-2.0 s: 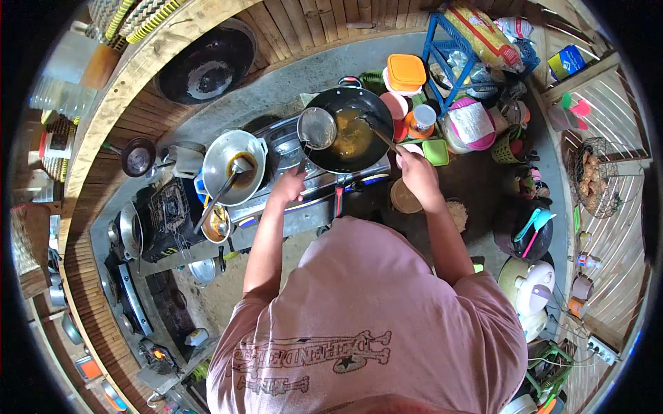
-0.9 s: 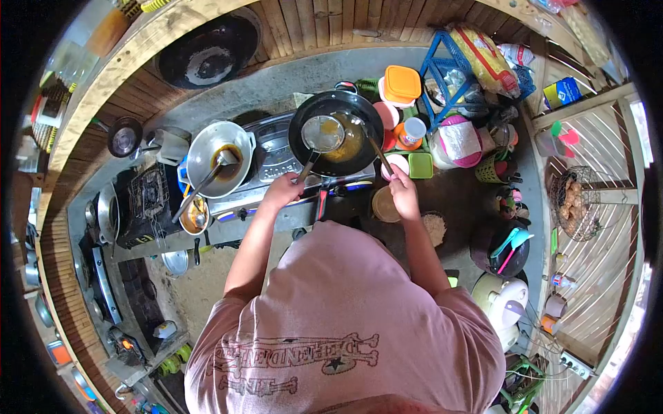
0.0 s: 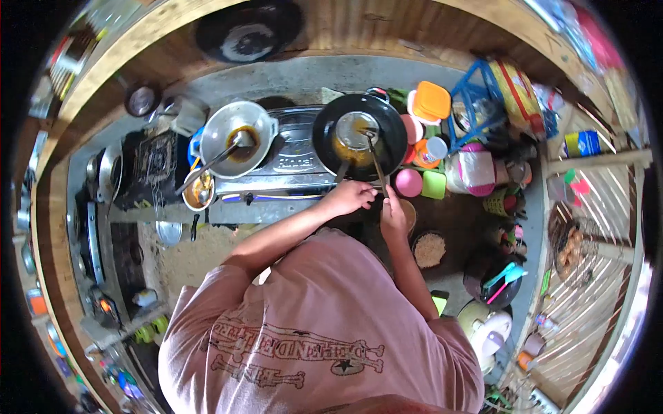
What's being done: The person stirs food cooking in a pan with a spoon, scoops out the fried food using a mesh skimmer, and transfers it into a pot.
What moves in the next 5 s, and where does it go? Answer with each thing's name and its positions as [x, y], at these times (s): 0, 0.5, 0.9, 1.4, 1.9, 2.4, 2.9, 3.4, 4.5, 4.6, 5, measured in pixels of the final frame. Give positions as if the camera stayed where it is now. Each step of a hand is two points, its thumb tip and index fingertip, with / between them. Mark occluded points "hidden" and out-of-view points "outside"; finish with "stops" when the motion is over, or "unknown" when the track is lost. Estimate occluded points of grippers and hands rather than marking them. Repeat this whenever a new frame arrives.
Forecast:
metal mesh skimmer: [356, 131] [356, 131] [356, 131] [356, 131] [356, 131] [359, 133] [363, 124] [383, 110] [390, 122] [390, 129] [346, 148]
long-handled metal cooking spoon: [376, 162] [272, 145] [254, 151] [255, 158] [259, 164] stops
left hand: [374, 191]/[374, 192] [282, 176]/[283, 169] [254, 174]/[259, 173] [260, 186]/[263, 173] [284, 207]/[289, 196] [333, 227]/[336, 226] [337, 210]/[333, 216] [325, 200]/[320, 211] [321, 201]/[312, 212] stops
right hand: [387, 198]/[387, 185] [286, 181]/[281, 160] [262, 174]/[255, 158] [268, 191]/[271, 170] [316, 190]/[329, 173] [355, 176]/[369, 174] [420, 146]/[420, 142] [421, 102]/[423, 102] [441, 114]/[441, 114] [439, 117]/[441, 117] [402, 162]/[400, 160]

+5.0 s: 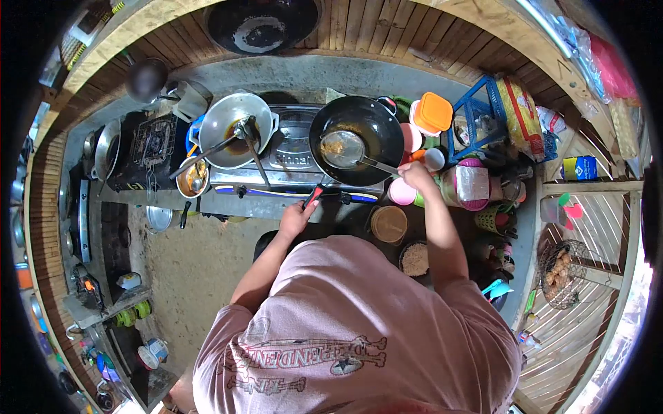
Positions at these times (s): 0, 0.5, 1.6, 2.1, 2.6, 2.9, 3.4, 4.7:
metal mesh skimmer: [344, 150] [377, 126] [366, 138] [349, 135] [389, 140] [365, 157] [363, 130] [381, 123]
right hand: [398, 170]/[397, 168] [437, 147]/[435, 149] [427, 152]/[425, 149] [412, 147]/[406, 141] [443, 137]/[442, 137] [420, 161]/[421, 161] [427, 149]/[423, 145] [442, 132]/[440, 131]

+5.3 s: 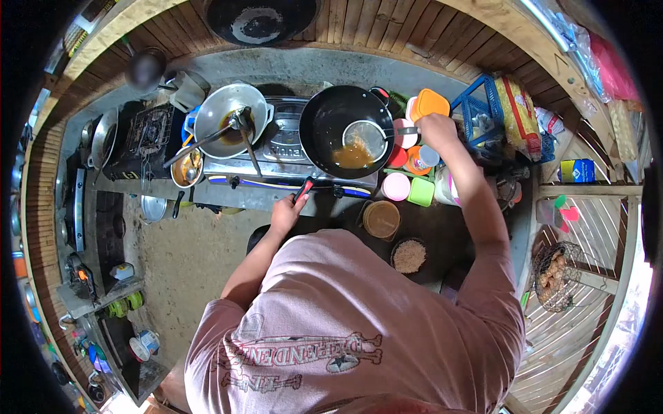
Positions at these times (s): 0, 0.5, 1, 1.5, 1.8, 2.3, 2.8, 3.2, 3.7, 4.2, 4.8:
metal mesh skimmer: [366, 140] [343, 126] [377, 114] [362, 140] [334, 141] [365, 111] [373, 127] [338, 142] [356, 108] [373, 109] [338, 145]
right hand: [425, 126]/[424, 127] [411, 146]/[405, 141] [433, 101]/[431, 101] [421, 117]/[422, 118] [399, 150]/[395, 149] [426, 109]/[424, 107] [424, 99]/[426, 101] [404, 144]/[401, 141] [423, 113]/[420, 110] [426, 86]/[425, 86] [404, 147]/[401, 143]

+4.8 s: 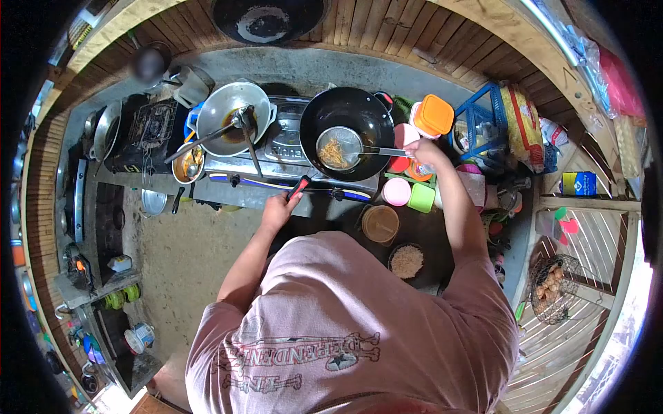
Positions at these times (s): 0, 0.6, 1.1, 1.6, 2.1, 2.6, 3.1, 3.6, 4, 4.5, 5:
metal mesh skimmer: [340, 148] [367, 114] [369, 135] [339, 137] [366, 112] [364, 144] [340, 117] [373, 110] [363, 148] [344, 118] [356, 121]
left hand: [300, 192]/[289, 199] [300, 191]/[289, 197] [300, 192]/[289, 199] [300, 192]/[290, 200] [301, 191]/[290, 198] [302, 190]/[291, 199] [301, 191]/[290, 199] [301, 190]/[288, 196] [303, 190]/[292, 196] [308, 200]/[304, 209] [321, 222]/[316, 225]
right hand: [406, 152]/[403, 149] [425, 99]/[424, 99] [418, 100]/[420, 101] [409, 153]/[405, 153] [420, 96]/[419, 96] [421, 120]/[421, 120] [408, 137]/[404, 136] [422, 90]/[421, 90] [424, 129]/[425, 129] [405, 160]/[401, 158] [400, 179]/[395, 175]

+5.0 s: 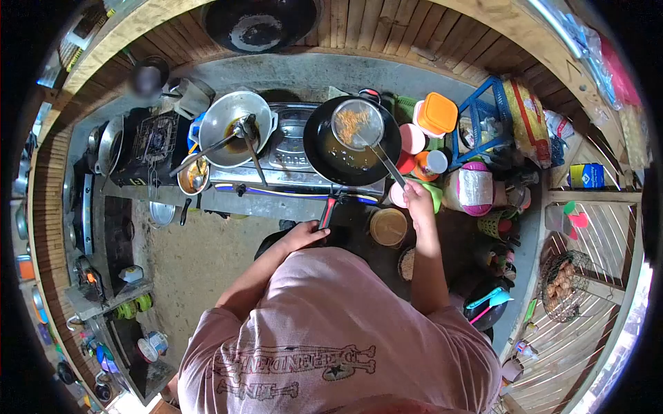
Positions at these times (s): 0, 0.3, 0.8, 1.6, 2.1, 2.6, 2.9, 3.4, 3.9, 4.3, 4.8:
metal mesh skimmer: [358, 125] [358, 146] [366, 156] [351, 152] [350, 151] [352, 154] [347, 152] [341, 151] [251, 119] [242, 119] [245, 123]
long-handled metal cooking spoon: [254, 157] [254, 157] [254, 157] [254, 157] [248, 150] [238, 152] [232, 154] [220, 157] [204, 153] [214, 151] [216, 153]
left hand: [328, 230]/[323, 232] [315, 233]/[314, 236] [257, 218]/[261, 221] [253, 181]/[259, 179] [258, 169]/[261, 174] [247, 175]/[247, 178] [241, 176]/[241, 180] [227, 181]/[230, 185] [210, 180]/[214, 180] [214, 181]/[217, 180] [216, 182]/[219, 182]
right hand: [405, 183]/[401, 179] [394, 205]/[393, 200] [384, 222]/[383, 218] [363, 219]/[367, 215] [366, 218]/[369, 212] [375, 213]/[376, 208] [375, 211]/[375, 206] [371, 208]/[370, 203] [280, 173]/[283, 166] [260, 164]/[263, 160] [260, 169]/[268, 166]

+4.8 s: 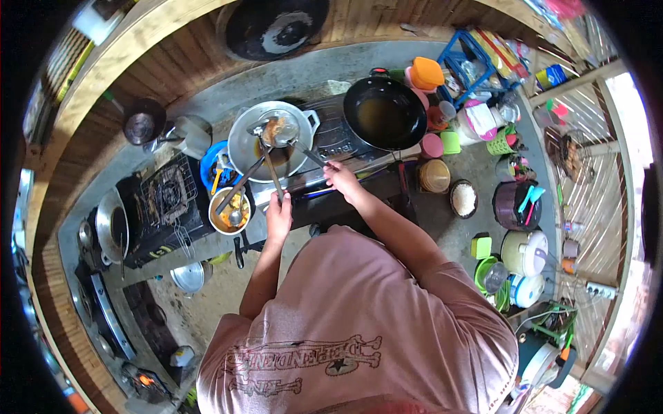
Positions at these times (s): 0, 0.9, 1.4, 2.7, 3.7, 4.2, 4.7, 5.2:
long-handled metal cooking spoon: [269, 166] [385, 133] [409, 141] [403, 137] [419, 128] [413, 125] [425, 129] [415, 129]
left hand: [287, 192]/[287, 192] [404, 198]/[394, 171] [409, 178]/[400, 180] [412, 162]/[412, 158] [398, 177]/[385, 171] [389, 186]/[379, 181] [384, 178]/[375, 177] [387, 181]/[371, 166]
right hand: [323, 165]/[324, 162] [392, 168]/[388, 165] [424, 158]/[420, 152] [394, 107]/[392, 92] [432, 147]/[427, 137] [430, 143]/[425, 135] [443, 145]/[439, 135] [428, 150]/[426, 143]

